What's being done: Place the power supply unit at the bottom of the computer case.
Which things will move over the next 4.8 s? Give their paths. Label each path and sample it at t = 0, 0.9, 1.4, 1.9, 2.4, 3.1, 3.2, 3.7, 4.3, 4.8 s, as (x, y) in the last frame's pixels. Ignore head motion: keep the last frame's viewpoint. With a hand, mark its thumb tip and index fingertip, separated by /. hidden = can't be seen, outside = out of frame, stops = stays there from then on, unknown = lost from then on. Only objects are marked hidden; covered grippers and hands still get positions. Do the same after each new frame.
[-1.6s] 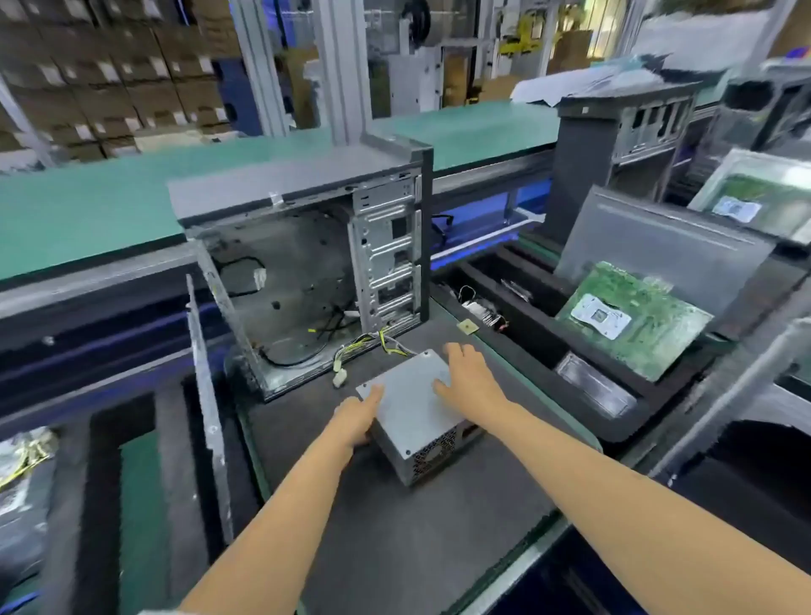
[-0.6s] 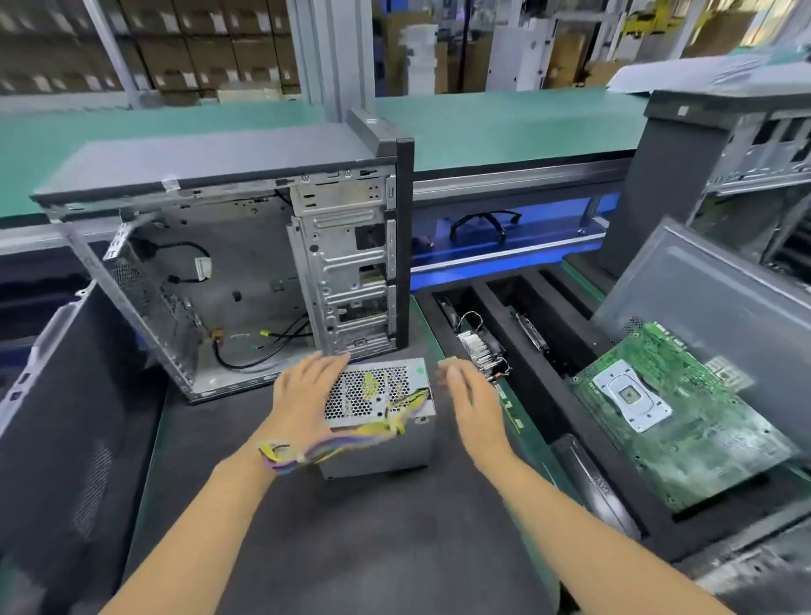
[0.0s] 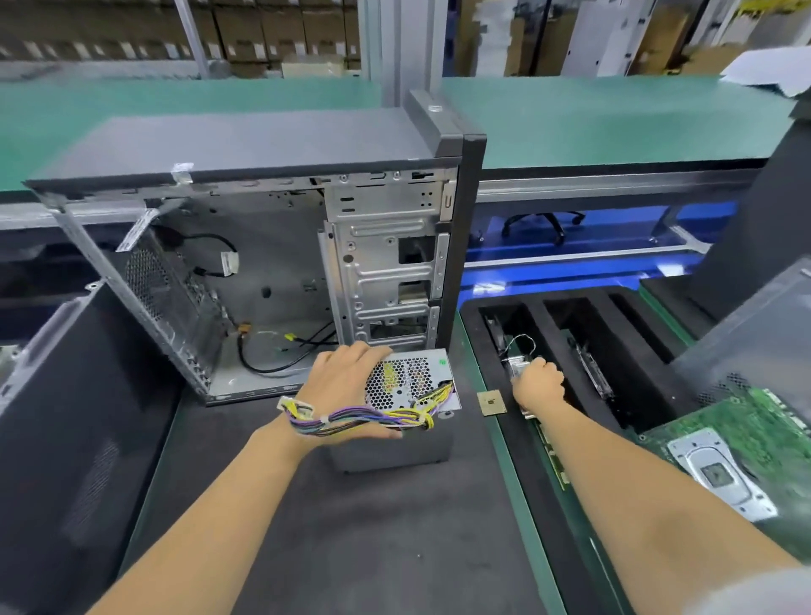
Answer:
gray power supply unit with cables: (395, 411) (397, 417) (397, 419) (398, 420) (398, 415) (397, 418) (397, 419) (396, 422) (385, 420) (449, 395)
round finned CPU cooler: (522, 378) (528, 377) (492, 476) (503, 488) stops
green RAM stick: (554, 457) (554, 457) (554, 457) (554, 457) (548, 444) (544, 416) (516, 442) (479, 583) (486, 583) (486, 583)
left hand: (407, 432)/(393, 346) (409, 435)/(392, 347) (406, 433)/(391, 349) (405, 433)/(391, 347) (407, 434)/(391, 347) (406, 431)/(392, 349) (406, 432)/(393, 351) (405, 435)/(392, 356) (376, 445)/(357, 362) (419, 403)/(420, 346)
right hand: (514, 378)/(539, 367) (518, 372)/(561, 364) (507, 475)/(507, 470) (536, 435)/(533, 449) (561, 455)/(557, 445) (547, 430)/(563, 452) (519, 464)/(529, 472) (487, 612)/(500, 594) (384, 446)/(388, 341) (434, 416)/(477, 335)

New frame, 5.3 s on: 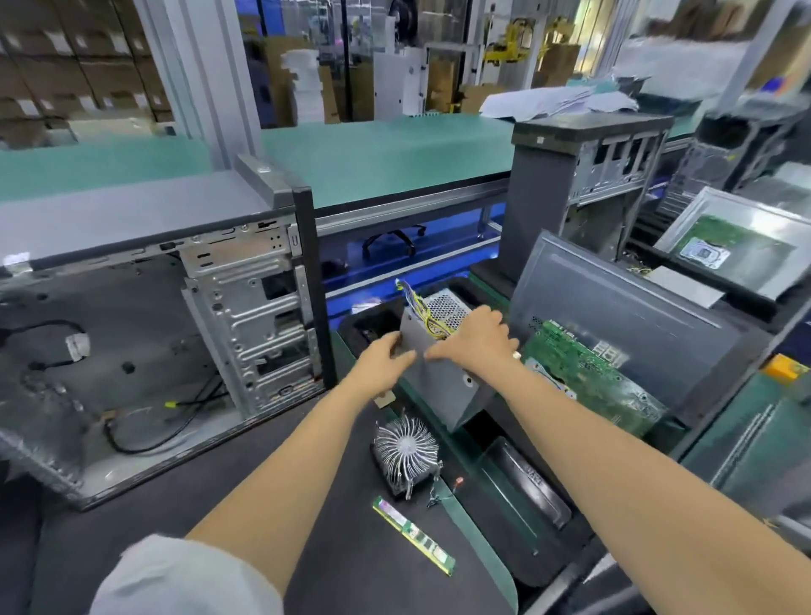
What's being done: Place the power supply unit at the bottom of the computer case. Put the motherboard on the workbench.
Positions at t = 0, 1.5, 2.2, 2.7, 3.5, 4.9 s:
gray power supply unit with cables: (447, 359) (448, 405) (447, 402) (450, 403) (451, 387) (451, 387)
green motherboard: (592, 378) (565, 398) (556, 399) (548, 362) (227, 511) outside
left hand: (412, 351)/(401, 335) (459, 368)/(465, 369) (460, 372)/(464, 374) (443, 381)/(450, 385) (150, 473)/(207, 477) (143, 603)/(136, 565)
right hand: (421, 353)/(480, 316) (588, 379)/(617, 352) (550, 372)/(580, 363) (534, 316)/(565, 304) (236, 561)/(216, 493) outside

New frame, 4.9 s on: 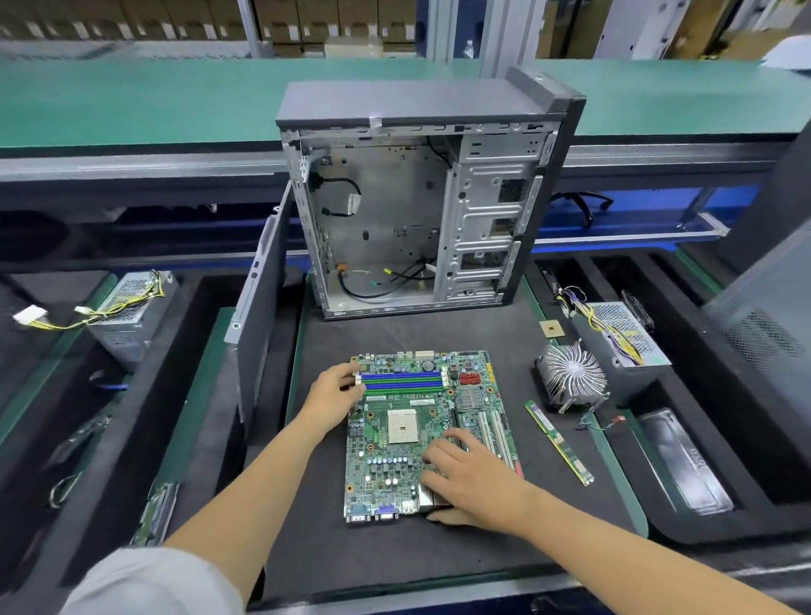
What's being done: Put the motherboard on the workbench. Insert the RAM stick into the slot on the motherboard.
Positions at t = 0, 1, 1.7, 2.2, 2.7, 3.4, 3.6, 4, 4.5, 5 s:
green RAM stick: (559, 441) (554, 436) (455, 361) (387, 362) (404, 363) (403, 368) stops
left hand: (361, 385)/(357, 363) (349, 374)/(352, 374) (355, 367)/(355, 376) (366, 364)/(373, 357) (365, 365)/(374, 359) (367, 363)/(374, 359) (348, 355)/(361, 353) (362, 362)/(365, 362) stops
right hand: (429, 517)/(434, 479) (571, 440)/(564, 426) (465, 363)/(467, 358) (402, 360)/(399, 358) (443, 367)/(445, 368) (435, 365)/(428, 363) stops

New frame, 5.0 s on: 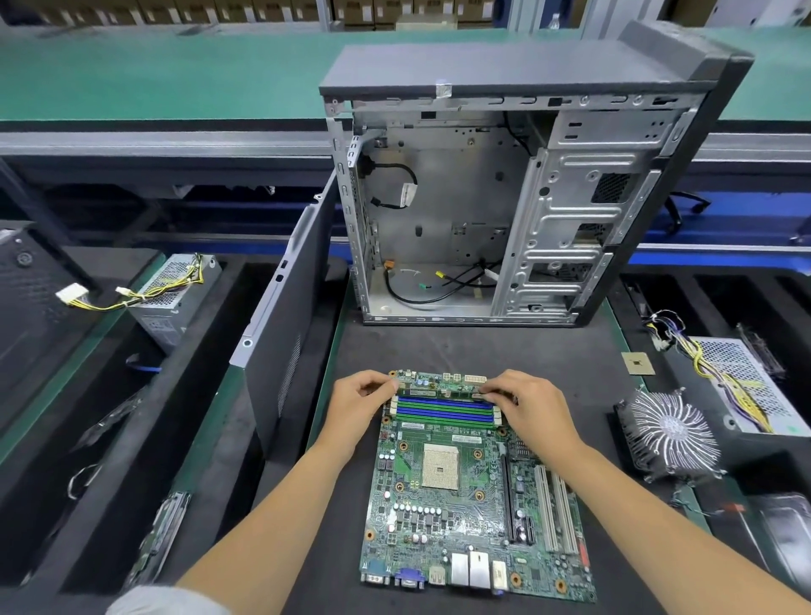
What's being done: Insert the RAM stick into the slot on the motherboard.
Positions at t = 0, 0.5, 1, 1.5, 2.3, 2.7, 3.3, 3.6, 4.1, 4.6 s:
left hand: (399, 383)/(399, 385) (405, 385)/(405, 387) (411, 386)/(387, 402) (418, 388)/(392, 403) (416, 389)/(386, 404) (416, 387)/(388, 387) (413, 387)/(390, 401) (392, 405)/(390, 413) (382, 393)/(385, 402) (379, 447)/(383, 426)
right hand: (488, 395)/(480, 394) (487, 399)/(478, 395) (483, 394)/(510, 411) (470, 399)/(506, 414) (471, 395)/(508, 410) (472, 394)/(505, 401) (473, 392)/(503, 409) (479, 398)/(500, 399) (487, 423)/(484, 413) (443, 489)/(446, 431)

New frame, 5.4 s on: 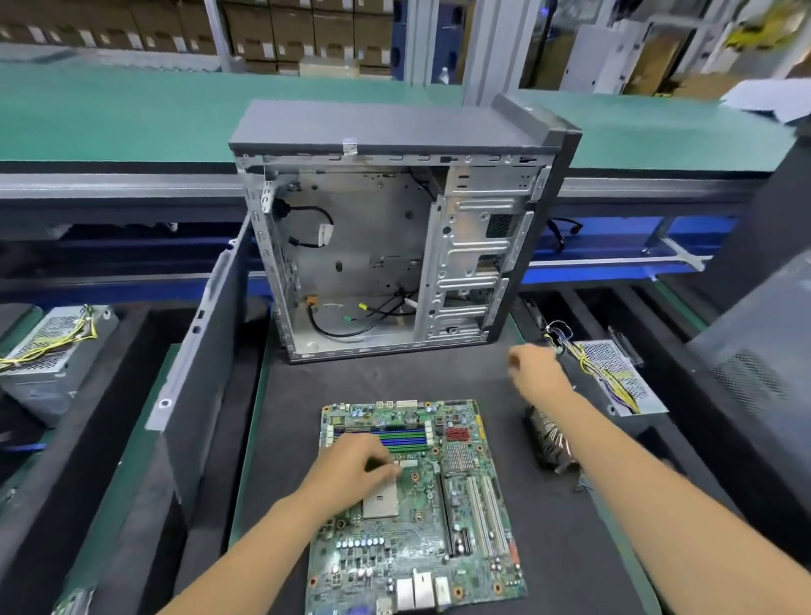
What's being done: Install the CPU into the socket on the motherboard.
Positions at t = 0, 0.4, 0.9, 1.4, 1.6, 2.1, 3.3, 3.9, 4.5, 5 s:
small square CPU chip: (540, 373) (540, 373) (540, 373) (531, 378) (504, 357) (398, 439) (380, 448) (375, 440) (393, 427) (405, 395)
left hand: (403, 464)/(396, 474) (402, 453)/(395, 466) (402, 455)/(394, 470) (402, 457)/(396, 471) (402, 459)/(395, 471) (378, 438)/(397, 435) (380, 412)/(416, 425) (371, 404)/(409, 416) (410, 437)/(406, 388) (411, 410)/(387, 350)
right hand: (519, 368)/(511, 365) (538, 368)/(532, 359) (545, 365)/(538, 357) (538, 388)/(532, 378) (504, 372)/(508, 353) (397, 463)/(398, 422) (365, 476)/(366, 403) (383, 461)/(377, 402) (389, 460)/(392, 379) (410, 400)/(408, 364)

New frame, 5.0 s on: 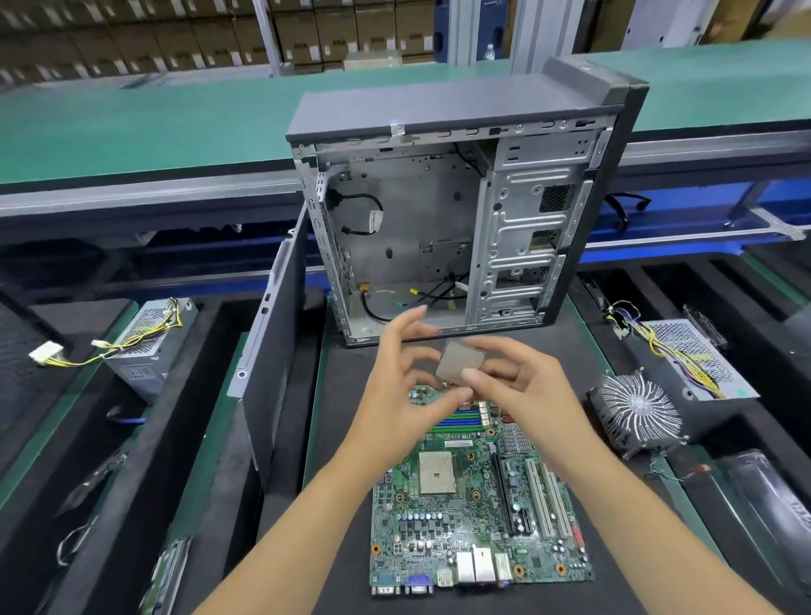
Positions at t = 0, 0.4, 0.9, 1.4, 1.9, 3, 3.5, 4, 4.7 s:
small square CPU chip: (460, 364) (428, 389) (440, 417) (436, 471) stops
left hand: (466, 384)/(440, 326) (431, 364)/(436, 374) (429, 398)/(431, 405) (405, 466)/(407, 445) (431, 495)/(420, 449) (431, 490)/(421, 449) (430, 464)/(420, 448) (414, 445)/(404, 456) (425, 464)/(404, 459)
right hand: (464, 375)/(461, 340) (449, 387)/(455, 364) (441, 441)/(433, 402) (429, 488)/(426, 446) (429, 490)/(427, 453) (429, 488)/(426, 451) (428, 489)/(425, 454) (461, 468)/(472, 469) (434, 453)/(458, 493)

